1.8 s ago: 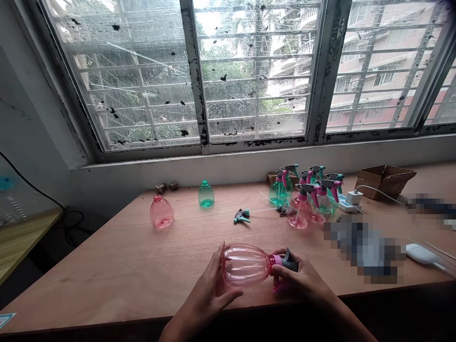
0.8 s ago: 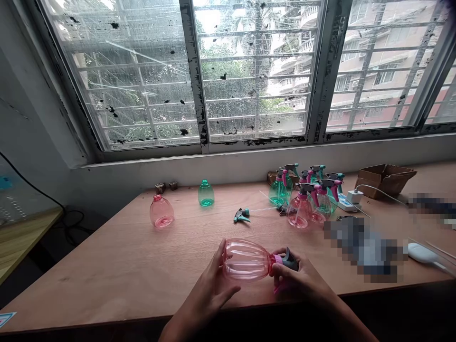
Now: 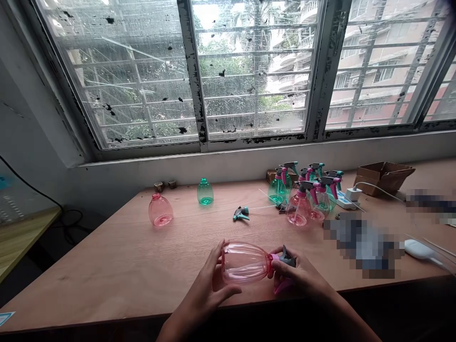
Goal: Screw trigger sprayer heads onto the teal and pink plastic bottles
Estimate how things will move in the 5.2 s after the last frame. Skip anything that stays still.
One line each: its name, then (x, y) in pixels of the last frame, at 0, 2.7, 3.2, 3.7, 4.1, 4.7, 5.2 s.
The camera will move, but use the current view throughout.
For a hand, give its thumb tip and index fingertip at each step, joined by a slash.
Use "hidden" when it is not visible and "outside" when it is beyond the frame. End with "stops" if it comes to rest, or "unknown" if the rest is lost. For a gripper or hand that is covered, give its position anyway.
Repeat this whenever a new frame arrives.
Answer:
pink spray bottle with pink and grey trigger head: (254, 263) hidden (279, 215) stops
pink ribbed plastic bottle: (160, 211) (160, 211) (167, 206) (175, 204) (166, 205) (165, 202) (182, 204)
teal and grey trigger sprayer head: (241, 214) (241, 214) (241, 214) (243, 209) (203, 204) (235, 210) (234, 203)
left hand: (239, 287)/(225, 240) (205, 263)/(214, 245) (168, 212)/(163, 208) (177, 211)/(172, 207) (166, 213)/(157, 198) (166, 211)/(158, 195) (177, 213)/(179, 196)

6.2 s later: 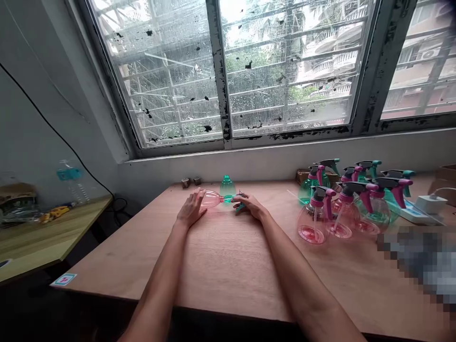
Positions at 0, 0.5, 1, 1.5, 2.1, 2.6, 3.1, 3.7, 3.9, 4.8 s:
pink ribbed plastic bottle: (209, 199) (221, 198) (225, 200) (233, 234) (263, 258) (265, 264) (266, 267) (266, 264) stops
teal and grey trigger sprayer head: (241, 201) (244, 199) (247, 201) (269, 234) (314, 268) (316, 276) (317, 275) stops
left hand: (205, 208)/(207, 192) (220, 207)/(220, 189) (222, 209)/(222, 191) (231, 253)/(222, 215) (261, 274)/(244, 232) (265, 289)/(239, 235) (273, 304)/(238, 234) (267, 294)/(240, 234) (267, 295)/(242, 236) (268, 294)/(242, 237)
right hand: (234, 197)/(232, 196) (236, 196)/(234, 195) (239, 196)/(237, 196) (257, 230)/(255, 230) (296, 271)/(293, 259) (297, 278)/(294, 265) (300, 275)/(298, 266) (303, 269)/(296, 267) (304, 271)/(296, 268) (308, 268)/(299, 263)

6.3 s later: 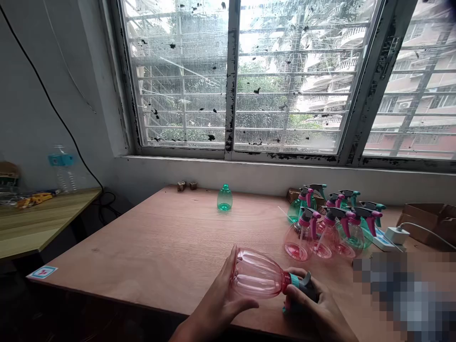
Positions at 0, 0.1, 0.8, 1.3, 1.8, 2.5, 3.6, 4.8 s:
left hand: (256, 305)/(236, 246) (254, 303)/(234, 244) (259, 313)/(234, 245) (258, 308)/(235, 244) (255, 301)/(235, 244) (260, 311)/(236, 245) (256, 305)/(234, 244) (258, 307)/(236, 246)

